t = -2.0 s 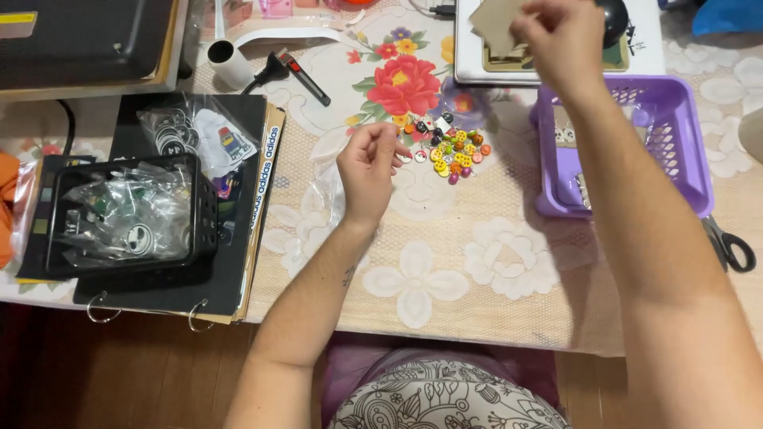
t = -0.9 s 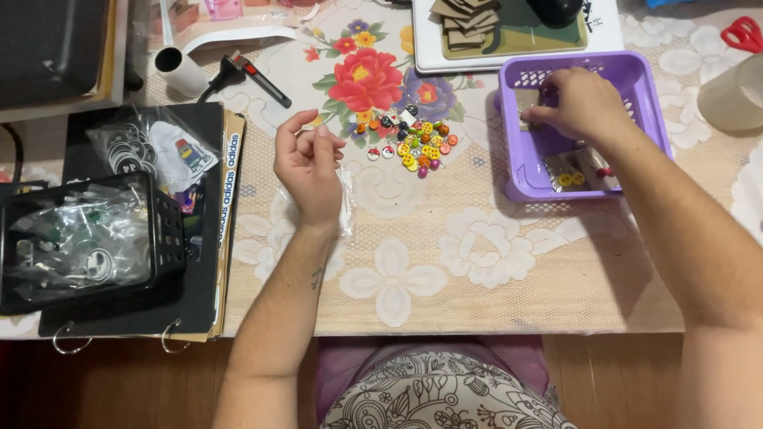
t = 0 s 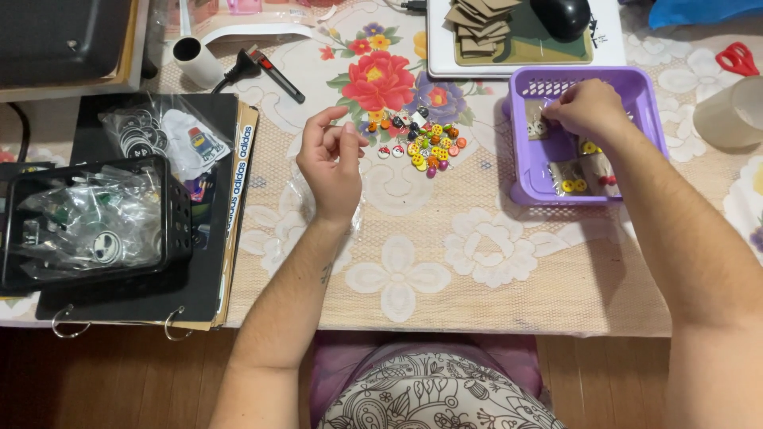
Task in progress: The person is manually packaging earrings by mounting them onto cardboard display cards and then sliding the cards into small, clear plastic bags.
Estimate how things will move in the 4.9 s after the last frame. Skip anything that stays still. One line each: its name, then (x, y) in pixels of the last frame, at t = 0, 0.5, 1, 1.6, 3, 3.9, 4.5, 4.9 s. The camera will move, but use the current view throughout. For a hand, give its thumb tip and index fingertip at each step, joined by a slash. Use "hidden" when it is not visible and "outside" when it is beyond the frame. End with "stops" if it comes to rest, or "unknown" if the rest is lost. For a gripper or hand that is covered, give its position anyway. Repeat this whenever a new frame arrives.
brown cardboard earring card: (538, 118) (542, 108) (424, 181) (424, 155) (426, 161) (420, 163) (382, 124) (415, 165)
small clear plastic bag: (538, 118) (542, 108) (422, 176) (422, 152) (424, 160) (418, 164) (443, 158) (439, 183)
white face button earring: (541, 129) (548, 120) (436, 193) (435, 171) (434, 175) (432, 176) (393, 141) (412, 176)
white face button earring: (533, 130) (535, 122) (424, 200) (427, 175) hidden hidden (385, 150) hidden
left hand: (349, 125)/(347, 112) (349, 126)/(347, 116) (423, 164)/(426, 152) (396, 142)/(387, 141) (404, 146)/(390, 149) (396, 163)/(400, 164) (359, 124)/(361, 125) (400, 152)/(400, 147)
right hand: (544, 110)/(552, 119) (563, 93)/(563, 100) (437, 163)/(437, 157) (436, 169)/(438, 164) (435, 171)/(439, 163) (434, 172)/(437, 165) (472, 149)/(465, 148) (479, 164)/(462, 167)

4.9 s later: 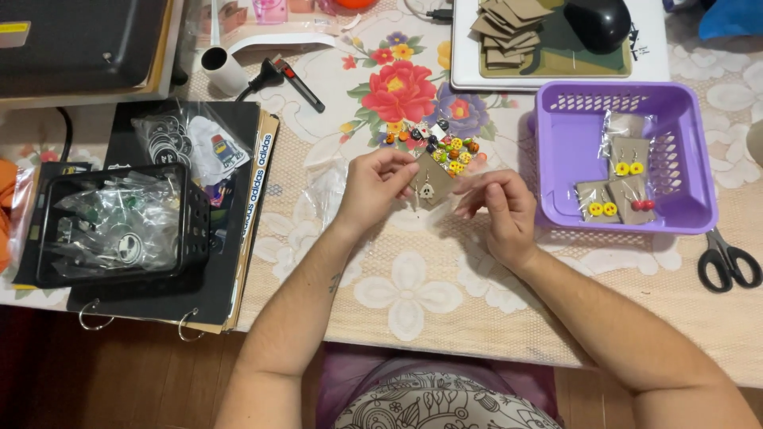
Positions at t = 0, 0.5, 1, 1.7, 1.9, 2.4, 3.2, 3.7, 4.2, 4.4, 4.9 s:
brown cardboard earring card: (430, 181) (430, 191) (422, 186) (421, 185) (427, 183) (449, 192) (444, 195) hidden hidden hidden (435, 174)
small clear plastic bag: (453, 203) (427, 212) (355, 210) (356, 231) (356, 231) hidden hidden hidden hidden hidden hidden
white face button earring: (427, 192) (416, 194) (421, 196) (407, 194) (427, 204) hidden hidden hidden hidden hidden (476, 167)
white face button earring: hidden hidden hidden (391, 185) (415, 207) hidden hidden hidden hidden hidden hidden
left hand: (416, 167)/(416, 162) (427, 170)/(432, 167) (379, 162)/(375, 147) (406, 154)/(396, 146) (420, 154)/(421, 155) (445, 176)/(448, 182) (436, 177)/(442, 182) (441, 182)/(445, 187) (443, 185)/(444, 189) (441, 185)/(445, 188) (417, 164)/(420, 164)
right hand: (496, 184)/(479, 186) (487, 177)/(470, 179) (438, 200)/(437, 182) (442, 200)/(440, 204) (450, 197)/(445, 201) (448, 187)/(452, 181) (446, 186)/(453, 183) (447, 188)/(446, 190) (447, 189)/(448, 189) (450, 188)/(450, 190) (476, 161)/(477, 164)

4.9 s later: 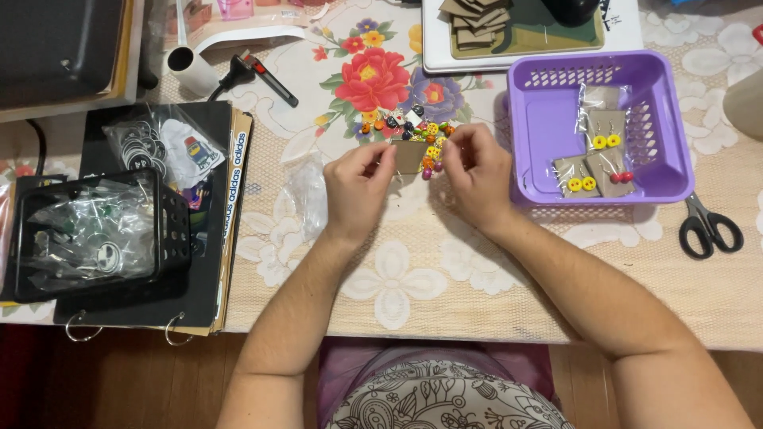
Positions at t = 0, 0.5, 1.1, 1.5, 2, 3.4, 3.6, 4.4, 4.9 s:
brown cardboard earring card: (409, 157) (410, 147) (425, 151) (428, 159) (401, 142) hidden hidden hidden hidden
brown cardboard earring card: (606, 129) (606, 129) (606, 129) (606, 129) (606, 129) (606, 129) (606, 129) (604, 130) (429, 184)
small clear plastic bag: (603, 122) (603, 122) (603, 122) (603, 122) (603, 122) (603, 122) (603, 122) (603, 126) (428, 182)
yellow button earring: (614, 141) (614, 141) (614, 141) (614, 141) (614, 141) (614, 141) (614, 141) (616, 137) (424, 198)
yellow button earring: (600, 142) (600, 142) (600, 142) (600, 142) (600, 142) (600, 142) (600, 142) (598, 138) (501, 158)
left hand: (390, 148)/(394, 148) (392, 152)/(393, 145) (407, 164)/(410, 159) (413, 163)/(414, 157) (376, 138)/(381, 129) (396, 156)/(406, 152) (394, 155)/(404, 150) (399, 160)/(409, 155) (434, 186)/(430, 157)
right hand: (450, 142)/(452, 144) (408, 170)/(411, 166) (418, 172)/(422, 175) (422, 175)/(424, 178) (445, 131)/(443, 130) (601, 95)/(613, 78) (599, 138)/(599, 95) (591, 112)/(597, 103) (430, 165)/(431, 154)

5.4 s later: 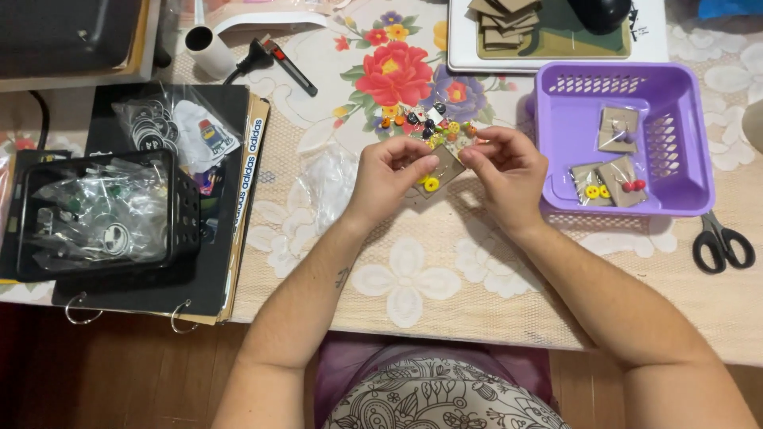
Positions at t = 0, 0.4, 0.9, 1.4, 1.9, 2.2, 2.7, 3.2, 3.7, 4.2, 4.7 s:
brown cardboard earring card: (439, 168) (436, 166) (440, 162) (451, 150) (454, 150) (447, 147) (458, 139) (446, 153) (484, 128) (482, 162) (443, 178)
small clear plastic bag: (441, 164) (443, 162) (444, 160) (452, 150) (456, 149) (451, 146) (459, 139) (450, 154) (428, 172) (446, 226) (446, 226)
yellow button earring: (430, 184) (425, 178) (426, 174) (445, 163) (451, 163) (441, 163) (450, 154) (438, 167) (482, 148) (503, 175) (446, 186)
yellow button earring: (422, 179) (426, 172) (432, 163) (438, 154) (444, 155) (434, 151) (445, 141) (432, 157) (477, 135) (488, 173) hidden
left hand: (439, 160)/(434, 150) (433, 154)/(430, 149) (435, 158)/(434, 148) (433, 159)/(431, 141) (433, 158)/(431, 140) (425, 147)/(423, 130) (426, 150)/(424, 152) (418, 143)/(418, 142) (415, 145)/(415, 148) (442, 159)/(443, 153) (433, 161)/(436, 162)
right hand: (460, 151)/(478, 133) (481, 140)/(463, 163) (447, 157)/(449, 145) (472, 133)/(473, 135) (480, 129)/(479, 135) (457, 139)/(458, 139) (477, 128)/(474, 131) (454, 144)/(456, 133) (508, 107)/(504, 107) (476, 137)/(475, 129) (451, 154)/(462, 147)

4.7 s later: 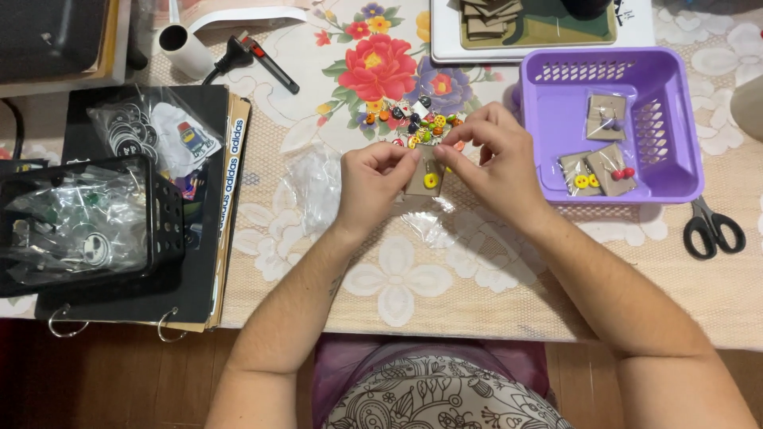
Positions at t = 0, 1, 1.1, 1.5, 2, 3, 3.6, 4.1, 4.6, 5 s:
brown cardboard earring card: (426, 172) (431, 170) (430, 170) (424, 168) (405, 147) (401, 145) (422, 158) (423, 157) (378, 135) (442, 65)
yellow button earring: (430, 180) (440, 167) (441, 166) (445, 161) (473, 142) (435, 111) stops
yellow button earring: hidden hidden hidden (424, 168) hidden hidden hidden (431, 163) (440, 144) (443, 145)
left hand: (418, 154)/(421, 155) (424, 159)/(422, 155) (423, 158)/(421, 156) (416, 156)/(417, 154) (391, 135)/(393, 136) (387, 132)/(390, 135) (416, 156)/(419, 158) (410, 151)/(410, 154) (356, 118)/(361, 122) (379, 123)/(385, 120)
right hand: (435, 147)/(446, 139) (436, 163)/(439, 167) (436, 161)/(438, 167) (435, 156)/(439, 162) (468, 124)/(463, 131) (446, 132)/(446, 115) (430, 150)/(433, 149) (445, 147)/(448, 154) (449, 125)/(454, 110) (462, 79)/(466, 62)

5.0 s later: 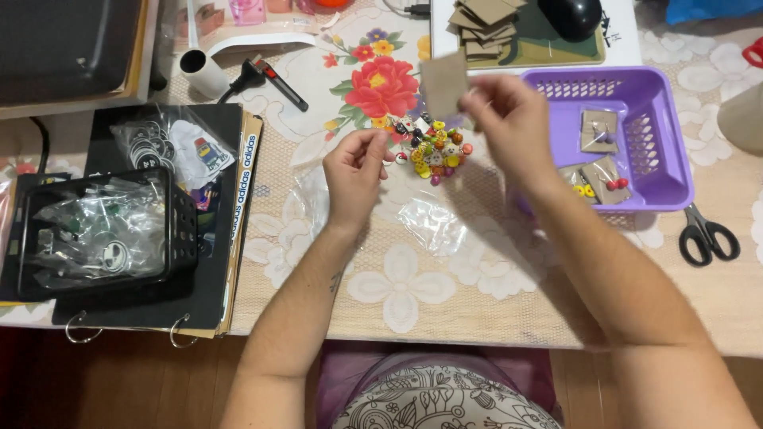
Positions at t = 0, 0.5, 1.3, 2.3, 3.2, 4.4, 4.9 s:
brown cardboard earring card: (445, 83) (474, 28) hidden hidden hidden hidden hidden
small clear plastic bag: (433, 226) (433, 226) (431, 243) (336, 202) stops
bagged card with purple earrings: (598, 131) (598, 131) (598, 131) (598, 131) (598, 131) (437, 179) (425, 178)
left hand: (387, 136)/(392, 134) (423, 177)/(419, 172) (423, 246)/(431, 213) (326, 179)/(336, 158) (372, 196)/(341, 150) (432, 187)/(416, 138) (409, 173)/(412, 162)
right hand: (464, 96)/(467, 80) (493, 31)/(521, 57) (436, 235)/(439, 212) (432, 224)/(431, 223) (588, 97)/(603, 86) (456, 151)/(459, 149) (447, 162)/(466, 159)

